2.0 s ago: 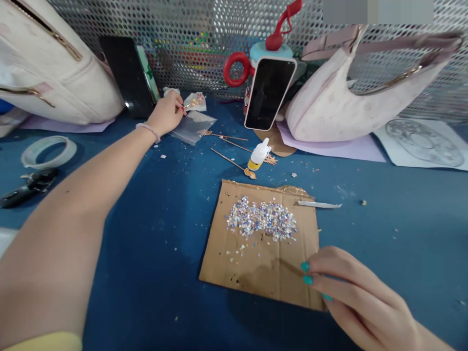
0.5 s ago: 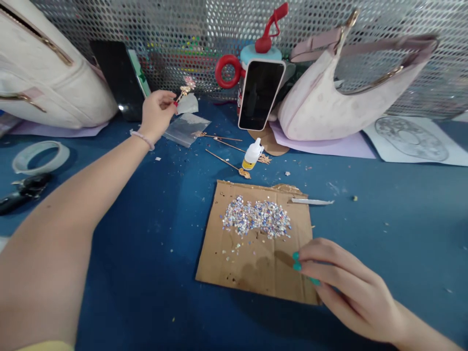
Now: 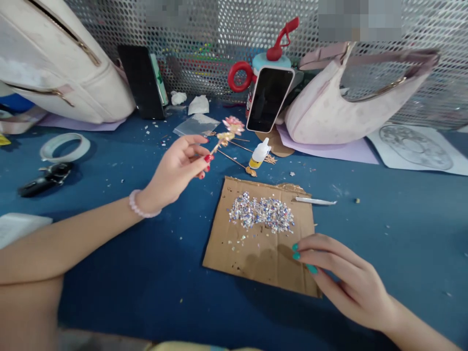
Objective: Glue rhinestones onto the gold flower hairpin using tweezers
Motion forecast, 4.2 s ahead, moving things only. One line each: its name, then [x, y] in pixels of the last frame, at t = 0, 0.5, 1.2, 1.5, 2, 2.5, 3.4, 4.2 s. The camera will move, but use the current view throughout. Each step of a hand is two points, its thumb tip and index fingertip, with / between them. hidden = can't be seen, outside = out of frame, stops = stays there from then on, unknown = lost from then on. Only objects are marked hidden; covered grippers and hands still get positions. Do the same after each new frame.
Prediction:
gold hairpin with pink flower: [222, 141] [271, 237] [273, 288] [270, 287] [270, 294] stops
metal tweezers: [314, 201] [314, 201] [314, 201] [314, 201] [314, 201] [307, 197] [333, 189] [263, 235]
left hand: [210, 160]/[208, 144] [232, 238]/[242, 223] [237, 291]/[252, 242] [235, 291]/[247, 246] [231, 293]/[249, 253] [230, 291]/[249, 248] [222, 279]/[245, 246] [219, 283]/[242, 246]
right hand: [316, 263]/[299, 262] [301, 275]/[286, 278] [256, 242]/[247, 236] [239, 261]/[236, 252] [242, 266]/[239, 261] [294, 205]/[285, 197] [328, 198]/[324, 191] [279, 267]/[279, 256]

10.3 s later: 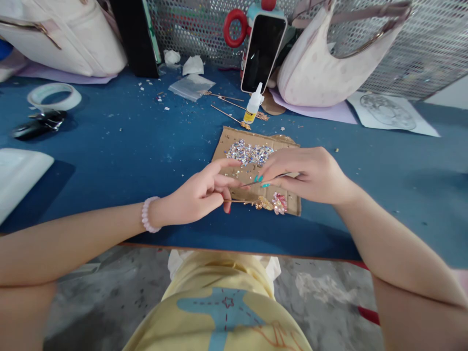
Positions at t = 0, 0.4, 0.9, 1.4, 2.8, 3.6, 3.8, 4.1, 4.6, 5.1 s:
gold hairpin with pink flower: [260, 204] [260, 204] [256, 203] [256, 206] [255, 210] [257, 208] [257, 216] [260, 211] [253, 178] [242, 165]
metal tweezers: [268, 178] [269, 175] [291, 133] [296, 131] [317, 128] [316, 125] [317, 124] [316, 125] [297, 126] [288, 138]
left hand: [222, 199]/[240, 166] [222, 199]/[241, 166] [227, 199]/[243, 173] [227, 199]/[243, 179] [233, 199]/[244, 185] [234, 199]/[231, 194] [237, 196]/[223, 203] [239, 184]/[232, 206] [233, 184]/[237, 172] [230, 175]/[235, 170]
right hand: [266, 179]/[265, 189] [269, 175]/[267, 182] [287, 136]/[288, 133] [290, 133]/[294, 130] [312, 125]/[315, 130] [315, 117]/[314, 131] [317, 115]/[318, 128] [321, 112]/[318, 128] [305, 123]/[294, 125] [292, 141]/[282, 142]

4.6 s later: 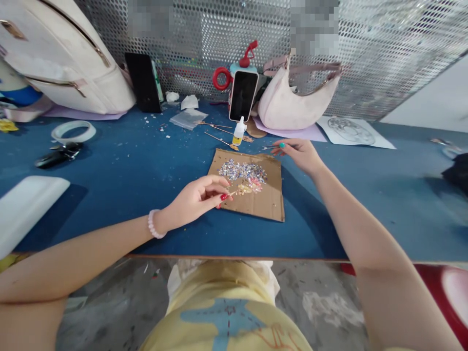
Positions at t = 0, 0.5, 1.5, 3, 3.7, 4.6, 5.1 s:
gold hairpin with pink flower: [241, 190] [232, 180] [221, 147] [219, 147] [214, 142] [225, 164] [235, 191]
metal tweezers: [275, 147] [271, 155] [263, 158] stops
small glue bottle with yellow label: [238, 133] [238, 133] [238, 133] [238, 133] [238, 133] [264, 135] [275, 182]
left hand: [225, 196]/[228, 186] [222, 188]/[226, 184] [212, 151]/[215, 151] [213, 151]/[214, 153] [209, 146]/[209, 148] [220, 172]/[219, 173] [230, 195]/[236, 195]
right hand: [280, 145]/[273, 146] [274, 158]/[266, 160] [271, 161]/[263, 163] [273, 162]/[263, 163] [269, 158]/[262, 158] [263, 143]/[262, 135] [274, 182]/[275, 173]

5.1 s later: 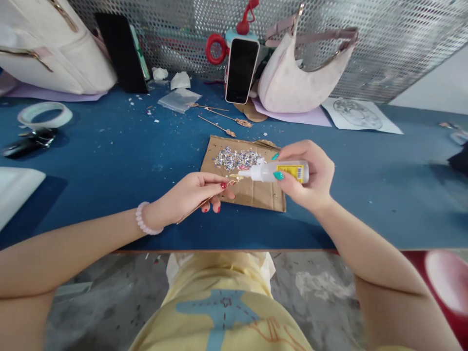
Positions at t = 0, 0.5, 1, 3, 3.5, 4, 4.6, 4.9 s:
metal tweezers: [268, 143] [268, 143] [268, 143] [268, 143] [268, 143] [276, 137] [253, 176] [251, 178]
small glue bottle with yellow label: [276, 172] [267, 177] [264, 178] [303, 135] [297, 137] stops
left hand: [226, 186]/[233, 185] [227, 193]/[233, 194] [227, 193]/[232, 193] [219, 182]/[225, 178] [220, 188]/[228, 183] [224, 191]/[231, 188] stops
right hand: [276, 172]/[277, 162] [266, 169]/[271, 166] [263, 169]/[268, 167] [295, 142]/[302, 135] [277, 144]/[274, 142] [279, 141]/[277, 134] [250, 179]/[249, 180] [250, 180]/[248, 182]

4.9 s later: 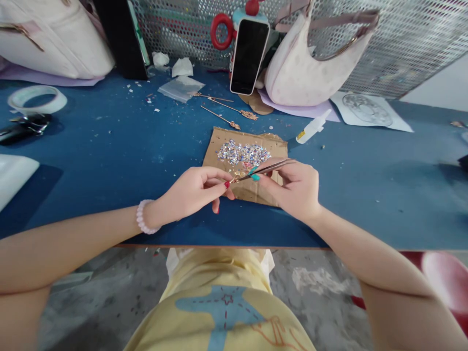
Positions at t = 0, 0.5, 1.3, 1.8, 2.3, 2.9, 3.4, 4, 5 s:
gold hairpin with pink flower: [235, 178] [235, 178] [228, 166] [228, 164] [226, 159] [221, 156] [219, 157] [220, 160] [226, 164]
metal tweezers: [265, 170] [267, 170] [259, 181] [269, 152] [262, 154] [255, 163] [249, 169] [249, 174] [247, 178]
left hand: [230, 186]/[234, 183] [231, 185]/[235, 183] [222, 172]/[228, 172] [222, 170]/[227, 167] [220, 166]/[224, 164] [216, 159]/[201, 164] [216, 156]/[209, 166] [215, 155]/[205, 169] [217, 162]/[207, 176]
right hand: [256, 174]/[253, 177] [257, 174]/[253, 176] [258, 182]/[252, 184] [267, 154]/[270, 154] [263, 155]/[263, 139] [262, 163]/[263, 161] [255, 176]/[250, 177] [257, 179]/[246, 178] [248, 182]/[242, 185]

